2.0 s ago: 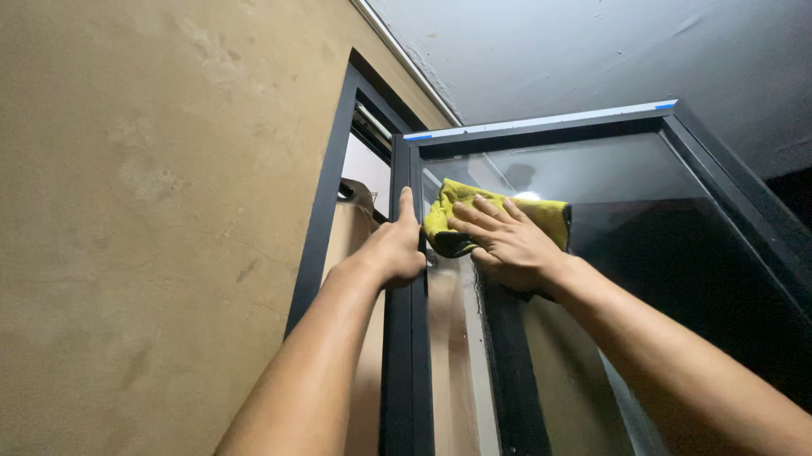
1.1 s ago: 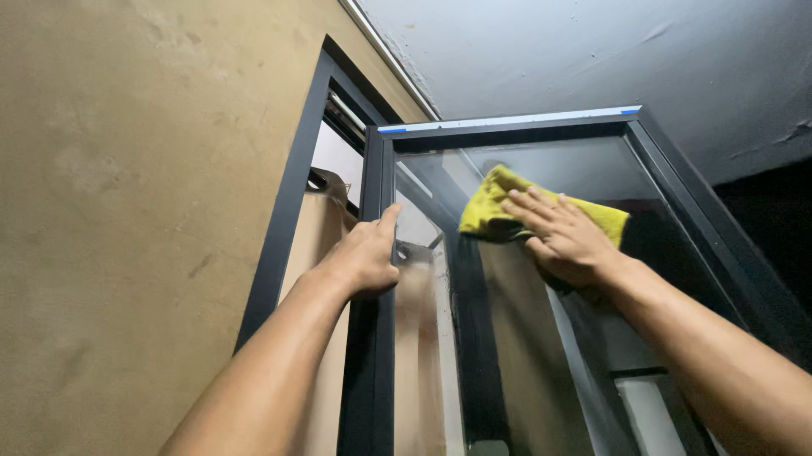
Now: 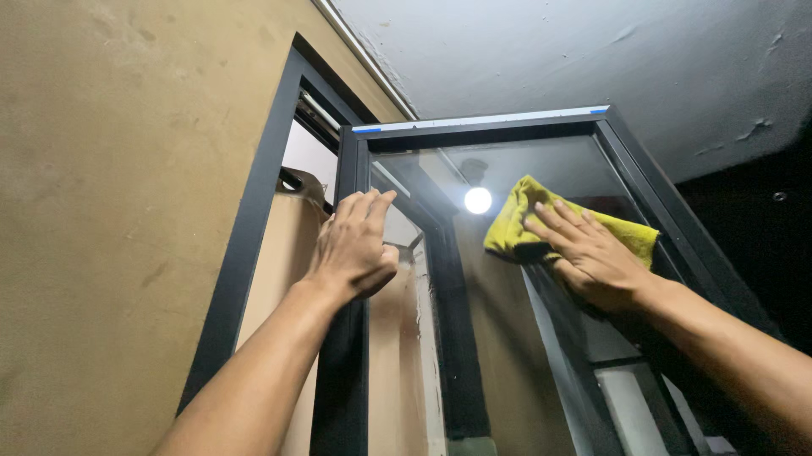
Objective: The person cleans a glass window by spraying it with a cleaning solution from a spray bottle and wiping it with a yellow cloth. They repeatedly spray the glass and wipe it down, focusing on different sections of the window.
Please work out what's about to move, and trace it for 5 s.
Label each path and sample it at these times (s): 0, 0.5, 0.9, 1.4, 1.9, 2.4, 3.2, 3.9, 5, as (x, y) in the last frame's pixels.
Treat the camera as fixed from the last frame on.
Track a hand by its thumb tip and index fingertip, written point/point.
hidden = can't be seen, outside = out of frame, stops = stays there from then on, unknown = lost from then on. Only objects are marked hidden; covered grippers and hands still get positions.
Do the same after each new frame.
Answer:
yellow cleaning cloth: (565, 228) (559, 208) (597, 194) (581, 218) (526, 235) (514, 177) (504, 173) (585, 168) (424, 198)
left hand: (381, 249)/(385, 191) (377, 249)/(383, 195) (377, 244)/(384, 192) (369, 251)/(372, 197) (363, 243)/(367, 190) (352, 242)/(353, 184) (335, 245)/(341, 182) (343, 235)/(358, 173) (350, 229)/(357, 178)
right hand: (558, 260)/(534, 215) (537, 229)/(526, 190) (569, 209)/(571, 172) (567, 242)/(546, 199) (524, 261)/(491, 224) (483, 194)/(484, 156) (471, 187)/(473, 153) (557, 172)/(573, 143) (393, 222)/(385, 195)

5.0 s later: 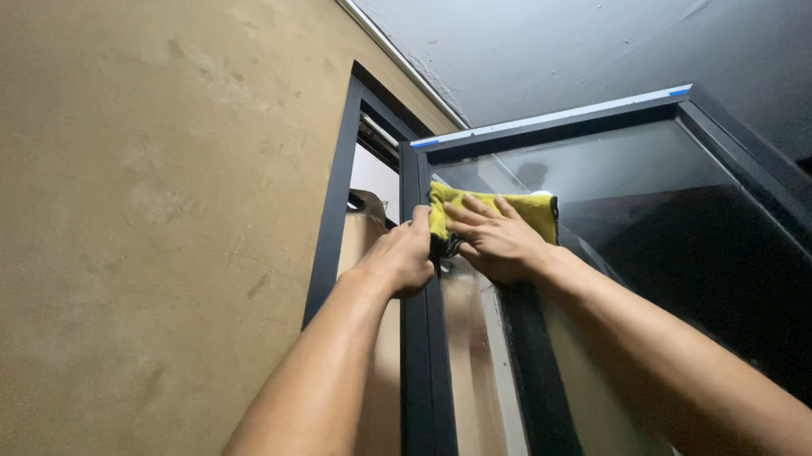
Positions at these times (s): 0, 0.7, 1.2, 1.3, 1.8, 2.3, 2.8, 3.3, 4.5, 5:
yellow cleaning cloth: (491, 219) (573, 215) (639, 228) (645, 220) (586, 269) (546, 298) (718, 227) (724, 212) (708, 202) (709, 233)
left hand: (423, 264)/(420, 210) (438, 284)/(432, 221) (443, 290)/(439, 229) (446, 289)/(441, 227) (440, 293)/(437, 233) (460, 296)/(448, 238) (485, 296)/(480, 239) (484, 295)/(475, 243) (466, 293)/(444, 237) (474, 292)/(446, 238)
right hand: (463, 250)/(448, 222) (545, 242)/(523, 206) (610, 253)/(584, 212) (605, 236)/(590, 194) (581, 304)/(529, 267) (547, 337)/(503, 300) (669, 245)/(651, 199) (691, 234)/(663, 188) (682, 221)/(658, 177) (699, 264)/(646, 228)

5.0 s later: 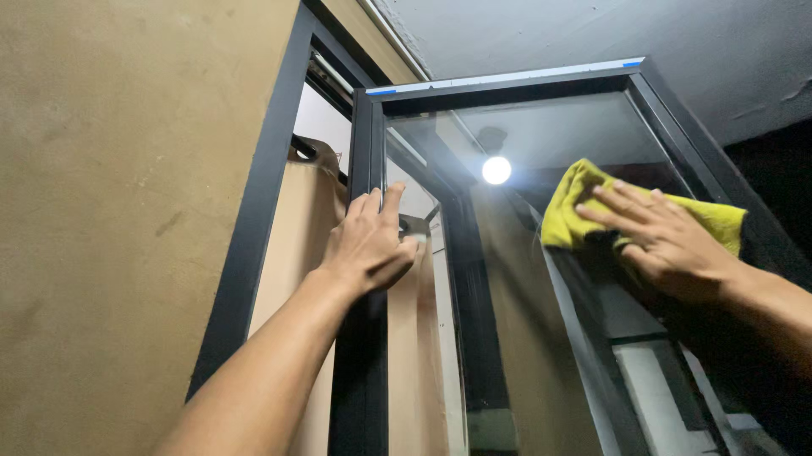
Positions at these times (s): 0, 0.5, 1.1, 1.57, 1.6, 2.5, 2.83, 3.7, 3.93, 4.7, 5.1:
yellow cleaning cloth: (632, 217) (562, 258) (572, 228) (616, 187) (611, 186) (570, 184) (593, 228) (620, 224) (608, 188) (614, 193) (500, 204)
left hand: (413, 239)/(397, 185) (393, 243)/(384, 191) (388, 238)/(377, 185) (385, 235)/(371, 177) (383, 235)/(371, 177) (381, 229)/(378, 174) (385, 229)/(383, 174) (393, 217)/(397, 159) (394, 215)/(399, 157) (365, 222)/(374, 158) (351, 224)/(360, 156)
right hand: (618, 244)/(581, 206) (569, 298)/(525, 255) (560, 264)/(524, 224) (583, 201)/(579, 159) (576, 197)/(574, 156) (542, 199)/(528, 160) (577, 260)/(552, 211) (585, 222)/(599, 179) (564, 169)/(593, 146) (571, 173)/(598, 147) (477, 233)/(462, 186)

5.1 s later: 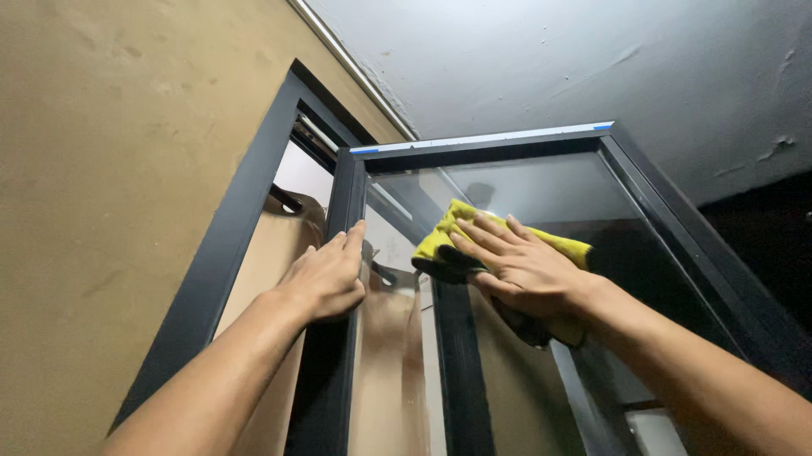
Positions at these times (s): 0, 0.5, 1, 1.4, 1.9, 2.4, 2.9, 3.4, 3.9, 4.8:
yellow cleaning cloth: (497, 246) (592, 210) (516, 248) (593, 206) (489, 230) (568, 212) (591, 239) (567, 202) (493, 203) (470, 213)
left hand: (356, 286)/(356, 218) (349, 276)/(351, 206) (345, 280)/(349, 208) (348, 275)/(350, 202) (346, 277)/(354, 202) (350, 277)/(357, 203) (351, 280)/(358, 204) (355, 281)/(356, 207) (372, 283)/(372, 215) (351, 282)/(344, 195)
right hand: (480, 277)/(458, 233) (548, 196)/(572, 168) (500, 279)/(472, 242) (548, 195)/(569, 166) (467, 257)/(450, 216) (516, 210)/(541, 197) (557, 246)/(553, 201) (522, 194)/(557, 160) (452, 212)/(466, 181) (442, 230)/(435, 194)

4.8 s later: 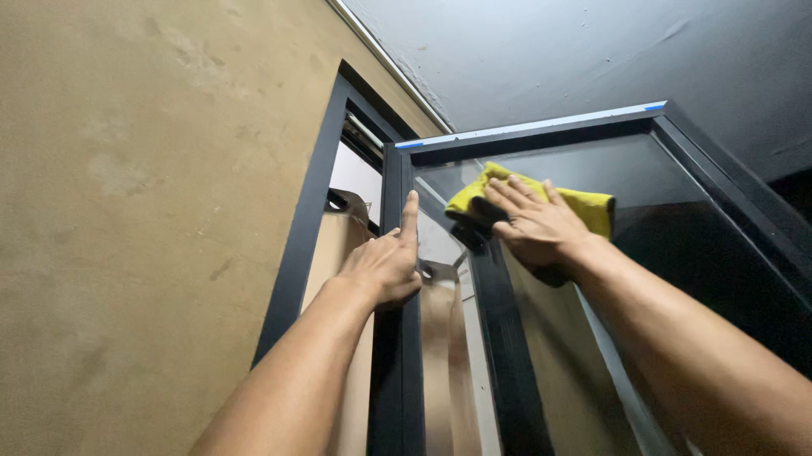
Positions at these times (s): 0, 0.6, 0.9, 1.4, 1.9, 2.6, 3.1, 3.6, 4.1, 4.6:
yellow cleaning cloth: (529, 206) (626, 198) (499, 224) (552, 251) (621, 225) (571, 234) (650, 229) (472, 263) (603, 244) (644, 235)
left hand: (410, 278)/(404, 188) (394, 288)/(381, 195) (389, 288)/(377, 198) (384, 302)/(383, 212) (389, 300)/(386, 216) (389, 312)/(397, 225) (391, 308)/(400, 223) (396, 308)/(394, 218) (391, 314)/(405, 229) (403, 315)/(411, 230)
right hand: (500, 224)/(491, 186) (569, 198)/(597, 160) (457, 253)/(456, 206) (538, 287)/(504, 246) (561, 219)/(600, 180) (558, 266)/(520, 227) (589, 227)/(619, 192) (437, 309)/(417, 270) (583, 266)/(549, 235) (584, 230)/(616, 193)

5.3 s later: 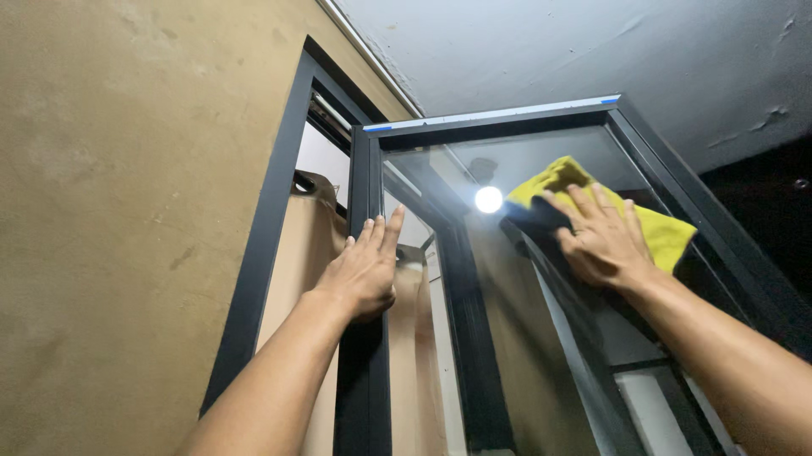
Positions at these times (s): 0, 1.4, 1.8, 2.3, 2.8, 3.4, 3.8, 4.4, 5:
yellow cleaning cloth: (599, 215) (649, 236) (585, 258) (606, 215) (438, 234) (401, 301) (532, 277) (606, 270) (491, 322)
left hand: (380, 284)/(394, 207) (397, 292)/(409, 210) (385, 290)/(404, 209) (381, 298)/(390, 205) (365, 280)/(349, 192) (330, 298)/(336, 214) (341, 319)/(365, 234) (340, 329)/(363, 247) (343, 336)/(372, 259)
right hand: (556, 231)/(553, 204) (614, 255)/(598, 222) (568, 292)/(539, 245) (560, 220)/(575, 183) (408, 265)/(394, 227) (408, 338)/(362, 323) (525, 312)/(491, 284) (554, 269)/(576, 229) (492, 365)/(455, 325)

